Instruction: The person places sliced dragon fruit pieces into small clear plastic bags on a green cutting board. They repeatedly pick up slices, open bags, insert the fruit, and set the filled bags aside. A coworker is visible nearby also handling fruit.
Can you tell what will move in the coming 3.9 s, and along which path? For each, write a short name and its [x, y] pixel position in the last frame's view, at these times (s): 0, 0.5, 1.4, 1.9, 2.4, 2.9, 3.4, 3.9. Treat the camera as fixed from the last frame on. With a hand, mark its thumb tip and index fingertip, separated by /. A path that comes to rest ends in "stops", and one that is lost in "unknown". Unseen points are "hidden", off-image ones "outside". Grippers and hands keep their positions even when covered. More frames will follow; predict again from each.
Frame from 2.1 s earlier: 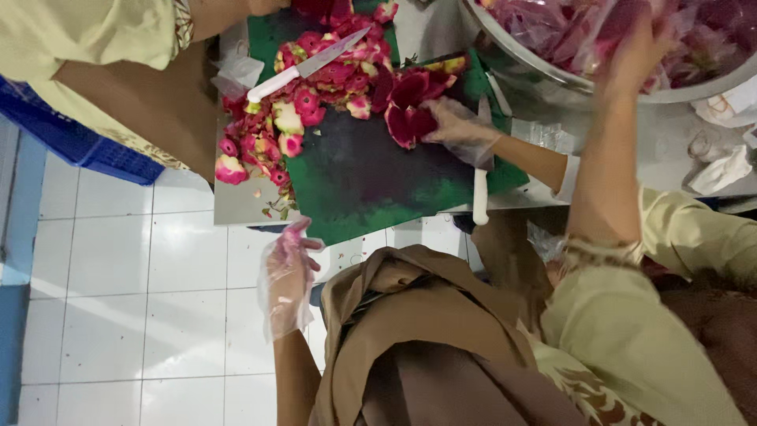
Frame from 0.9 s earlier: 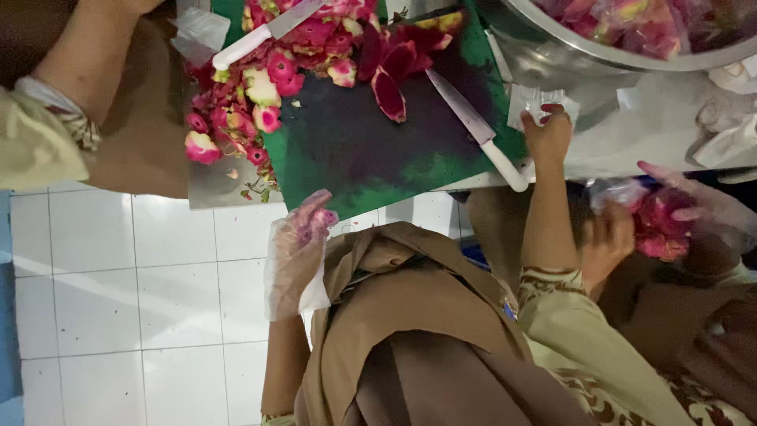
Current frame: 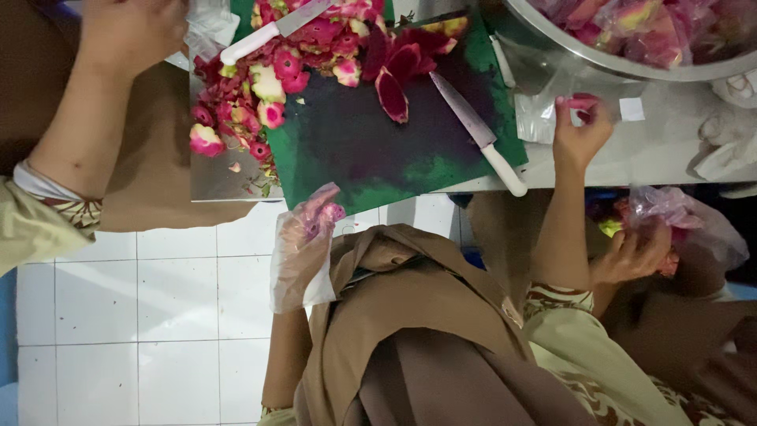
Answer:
small clear plastic bag: [551, 104] [437, 134] [344, 171] [352, 192] [355, 193] [352, 196] [340, 188] [276, 183]
left hand: [331, 211]/[335, 191] [403, 223]/[348, 142] [289, 169]/[297, 171] [289, 176]/[264, 173] [349, 201]/[342, 201] [337, 190]/[338, 194] [309, 199]/[304, 181] [254, 213]/[246, 194]
right hand: [561, 100]/[569, 106] [466, 104]/[469, 113] [413, 172]/[401, 157] [397, 171]/[400, 156] [361, 192]/[376, 199] [367, 187]/[378, 181] [394, 106]/[419, 86] [385, 114]/[400, 85]

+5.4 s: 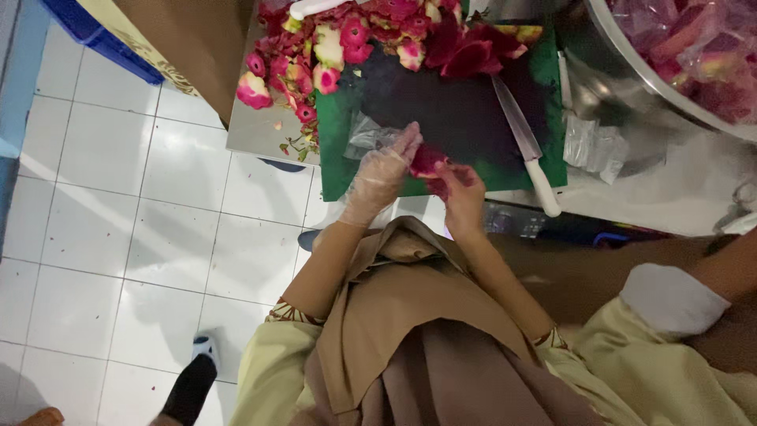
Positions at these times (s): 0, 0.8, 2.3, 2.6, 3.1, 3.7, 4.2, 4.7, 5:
small clear plastic bag: [376, 142] [392, 141] [416, 137] [411, 139] [419, 129] [469, 125] [453, 121] [465, 122] [449, 123]
dragon fruit slice with yellowish rind: [427, 162] [394, 142] [413, 143] [417, 143] [414, 141] [452, 154] [427, 161] [433, 165] [425, 159]
left hand: [397, 163]/[417, 133] [396, 169]/[392, 135] [404, 167]/[398, 124] [410, 162]/[420, 123] [416, 141]/[425, 113] [439, 173]/[440, 93] [448, 173]/[439, 150] [434, 162]/[438, 159] [419, 147]/[430, 157]
right hand: [442, 166]/[445, 168] [433, 153]/[441, 133] [429, 151]/[451, 136] [434, 139]/[448, 128] [437, 123]/[449, 109] [523, 87]/[532, 62] [538, 88]/[520, 76] [534, 46]/[549, 40] [442, 161]/[440, 120]

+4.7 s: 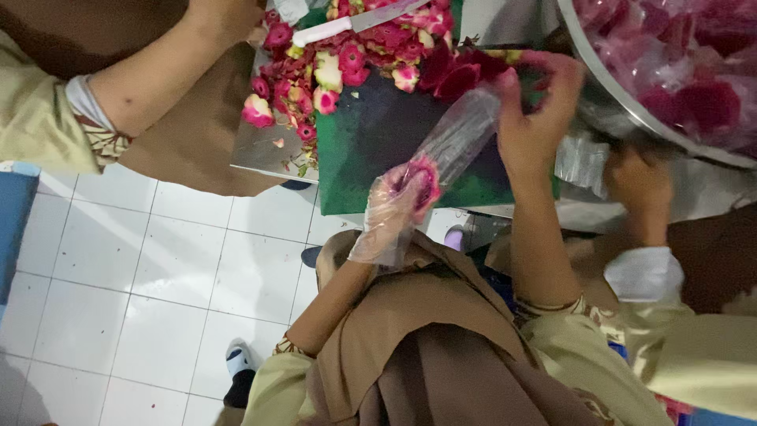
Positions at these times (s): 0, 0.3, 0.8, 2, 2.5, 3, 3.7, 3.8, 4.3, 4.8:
small clear plastic bag: [450, 144] [434, 145] [419, 171] [622, 72] [589, 77] stops
dragon fruit slice with yellowish rind: [421, 185] [411, 181] [419, 169] [615, 73] [589, 77] stops
bagged red dragon fruit slice: hidden hidden hidden hidden hidden outside [412, 117] [410, 121] [447, 133] [552, 88]
left hand: [422, 182]/[426, 178] [405, 168]/[417, 178] [404, 162]/[419, 180] [322, 180]/[336, 178] [317, 186]/[327, 177] [394, 148]/[375, 90] [441, 128]/[417, 96] [438, 123]/[413, 95] [439, 123]/[434, 95] [362, 153]/[364, 116]
right hand: [509, 76]/[524, 70] [424, 186]/[423, 144] [426, 177]/[418, 157] [617, 68]/[645, 56] [623, 10]/outside outside [535, 6]/outside [497, 71]/[505, 34] [477, 146]/[459, 108] [581, 66]/[569, 59]

